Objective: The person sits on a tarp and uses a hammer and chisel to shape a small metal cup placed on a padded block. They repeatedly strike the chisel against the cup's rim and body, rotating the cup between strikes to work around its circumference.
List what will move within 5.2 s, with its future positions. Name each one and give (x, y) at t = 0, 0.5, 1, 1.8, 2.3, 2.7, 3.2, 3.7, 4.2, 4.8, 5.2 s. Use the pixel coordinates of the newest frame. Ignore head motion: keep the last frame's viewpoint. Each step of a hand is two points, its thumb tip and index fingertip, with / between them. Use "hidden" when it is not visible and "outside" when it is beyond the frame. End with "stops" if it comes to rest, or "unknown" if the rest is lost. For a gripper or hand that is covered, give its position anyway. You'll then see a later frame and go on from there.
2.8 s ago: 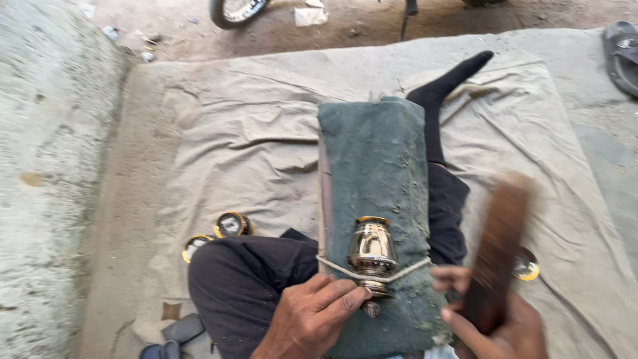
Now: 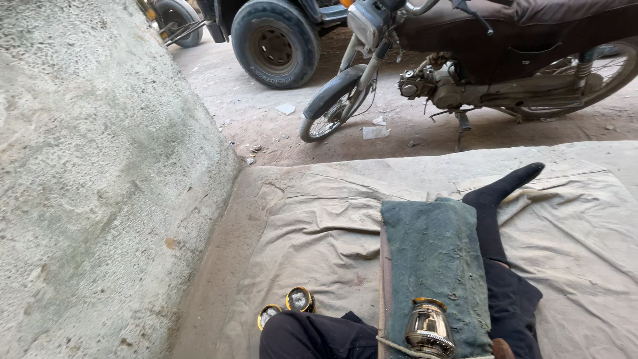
small steel chisel: hidden hidden hidden (453, 338) (462, 348) (464, 351) (469, 357) (475, 348) outside outside (444, 334)

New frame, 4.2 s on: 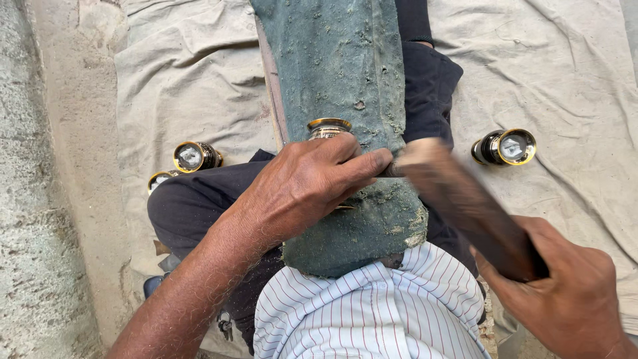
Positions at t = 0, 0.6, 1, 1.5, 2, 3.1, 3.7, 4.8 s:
dark wooden mallet stick: (480, 217) (478, 218) (537, 205) (531, 161) (537, 173) (590, 119) (504, 176) (490, 160)
small steel chisel: (387, 170) (389, 173) (352, 154) (362, 156) (372, 157) (355, 150) hidden hidden
left hand: (366, 177)/(386, 155) (369, 184)/(390, 162) (356, 174)/(358, 143) (362, 175)/(360, 140) (367, 178)/(369, 143) (360, 171)/(350, 137) (364, 174)/(361, 144) (355, 170)/(343, 142)
right hand: (484, 264)/(509, 236) (477, 252)/(499, 232) (479, 256)/(501, 235) (522, 221)/(548, 184) (533, 230)/(550, 195) (545, 217)/(549, 174) (551, 218)/(568, 178) (546, 192)/(549, 143)

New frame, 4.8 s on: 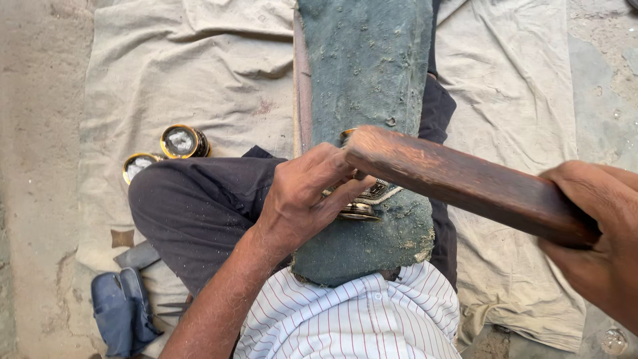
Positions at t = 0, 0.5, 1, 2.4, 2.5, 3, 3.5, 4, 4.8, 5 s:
dark wooden mallet stick: (483, 189) (459, 191) (411, 169) (491, 175) (541, 133) (518, 167) (594, 122) (487, 170) (409, 164) (434, 171)
small steel chisel: hidden hidden (372, 233) (364, 170) (368, 167) (375, 171) (354, 158) (326, 169) (300, 179) (301, 177)
shiny engraved metal cup: (363, 185) (363, 185) (362, 170) (380, 174) stops
left hand: (369, 182)/(366, 153) (364, 187)/(366, 160) (349, 233)/(359, 209) (370, 182)/(370, 145) (370, 181)/(371, 146) (372, 187)/(373, 155) (363, 180)/(358, 146) (350, 184)/(342, 162) (315, 187)/(316, 165) (314, 178)/(317, 159)
right hand: (527, 223)/(536, 182) (501, 235)/(513, 210) (402, 221)/(394, 178) (537, 205)/(538, 167) (540, 204)/(541, 166) (553, 208)/(548, 171) (553, 193)/(557, 180) (541, 178)/(527, 145) (494, 193)/(495, 152) (486, 193)/(487, 159)

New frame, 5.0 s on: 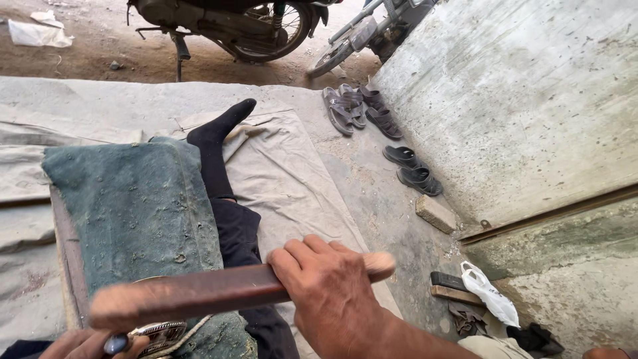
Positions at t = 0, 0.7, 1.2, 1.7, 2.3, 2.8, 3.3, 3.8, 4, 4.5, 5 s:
dark wooden mallet stick: (239, 287) (335, 339) (344, 308) (294, 321) (303, 314) (298, 323) (332, 313) (301, 301) (302, 305) (296, 314) (297, 316)
small steel chisel: (116, 345) (144, 322) (191, 302) (214, 303) (223, 306) (225, 311) (212, 306) (206, 302) (210, 302) (211, 309) (214, 312)
left hand: (137, 338)/(136, 313) (158, 353)/(148, 319) (190, 328)/(189, 296) (195, 330)/(207, 295) (197, 323)/(216, 294) (204, 329)/(220, 298) (202, 328)/(212, 297) (193, 327)/(200, 291) (191, 327)/(205, 288) (198, 328)/(211, 294) (198, 325)/(211, 293)
right hand: (288, 287)/(274, 262) outside/(301, 349) outside/(314, 325) outside/(314, 324) outside/(322, 327) outside/(320, 334) outside/(317, 336) (312, 341)/(322, 310) (317, 340)/(328, 313) (317, 340)/(329, 316) (313, 348)/(325, 322)

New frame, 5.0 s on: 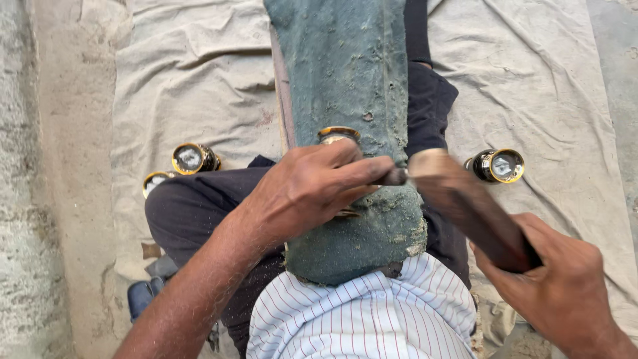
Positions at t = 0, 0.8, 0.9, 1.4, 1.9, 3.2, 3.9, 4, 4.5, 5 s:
dark wooden mallet stick: (477, 214) (542, 182) (575, 170) (504, 204) (605, 173) (514, 193) (448, 276) stops
small steel chisel: (389, 177) (380, 162) (381, 164) (387, 169) (362, 157) (380, 174) (336, 188) (335, 188) (330, 199) (374, 230)
shiny engraved metal cup: (340, 141) (340, 141) (340, 141) (340, 141) (340, 141) (340, 141) (340, 141) (340, 141) (340, 141) (343, 170)
thin white rope: (374, 186) (374, 186) (374, 186) (374, 186) (374, 186) (374, 186) (374, 186) (374, 186) (374, 186) (363, 217)
left hand: (373, 184)/(390, 159) (367, 182)/(378, 150) (367, 183)/(380, 150) (369, 185)/(387, 155) (364, 178)/(364, 140) (377, 181)/(389, 150) (331, 198)/(331, 177) (329, 196)/(329, 177) (331, 211)/(326, 191) (367, 249)/(376, 224)
right hand: (484, 252)/(508, 234) (512, 236)/(538, 214) (509, 234)/(537, 212) (506, 241)/(532, 218) (517, 230)/(542, 213) (580, 231)/(592, 211) (470, 214)/(476, 203) (458, 206)/(464, 194) (423, 206)/(425, 191) (429, 173)/(436, 165)

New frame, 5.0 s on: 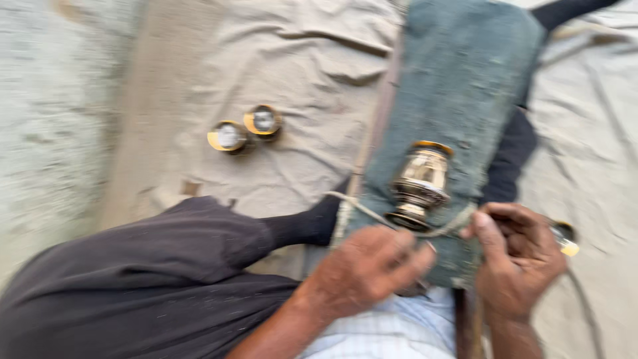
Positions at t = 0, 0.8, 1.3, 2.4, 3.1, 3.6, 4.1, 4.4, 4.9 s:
dark wooden mallet stick: (467, 324) (467, 324) (467, 324) (467, 324) (467, 324) (467, 324) (467, 324) (467, 324) (465, 301)
small steel chisel: (419, 249) (396, 237) (384, 230) (347, 183) (326, 176) (396, 246) (388, 209) (362, 199) (397, 170)
shiny engraved metal cup: (422, 183) (309, 147) (357, 107) stops
shiny engraved metal cup: (562, 237) (539, 242) (546, 173) (433, 154) (420, 151) (417, 176) (424, 182) stops
thin white rope: (419, 233) (421, 204) (421, 204) (421, 204) (421, 204) (412, 239) (423, 214) stops
left hand: (404, 264)/(424, 244) (303, 134)/(313, 132) (375, 217)/(383, 204) (363, 196)/(355, 187) (336, 178)/(341, 176) (402, 242)/(399, 226) (389, 218)/(394, 198) (364, 209)/(372, 191) (408, 198)/(410, 178)
right hand: (487, 217)/(497, 212) (553, 251)/(564, 245) (546, 218)/(560, 203) (441, 197)/(446, 186) (423, 186)/(426, 170) (427, 213)/(426, 198) (456, 223)/(460, 201) (473, 236)/(470, 215) (440, 302)/(477, 249)

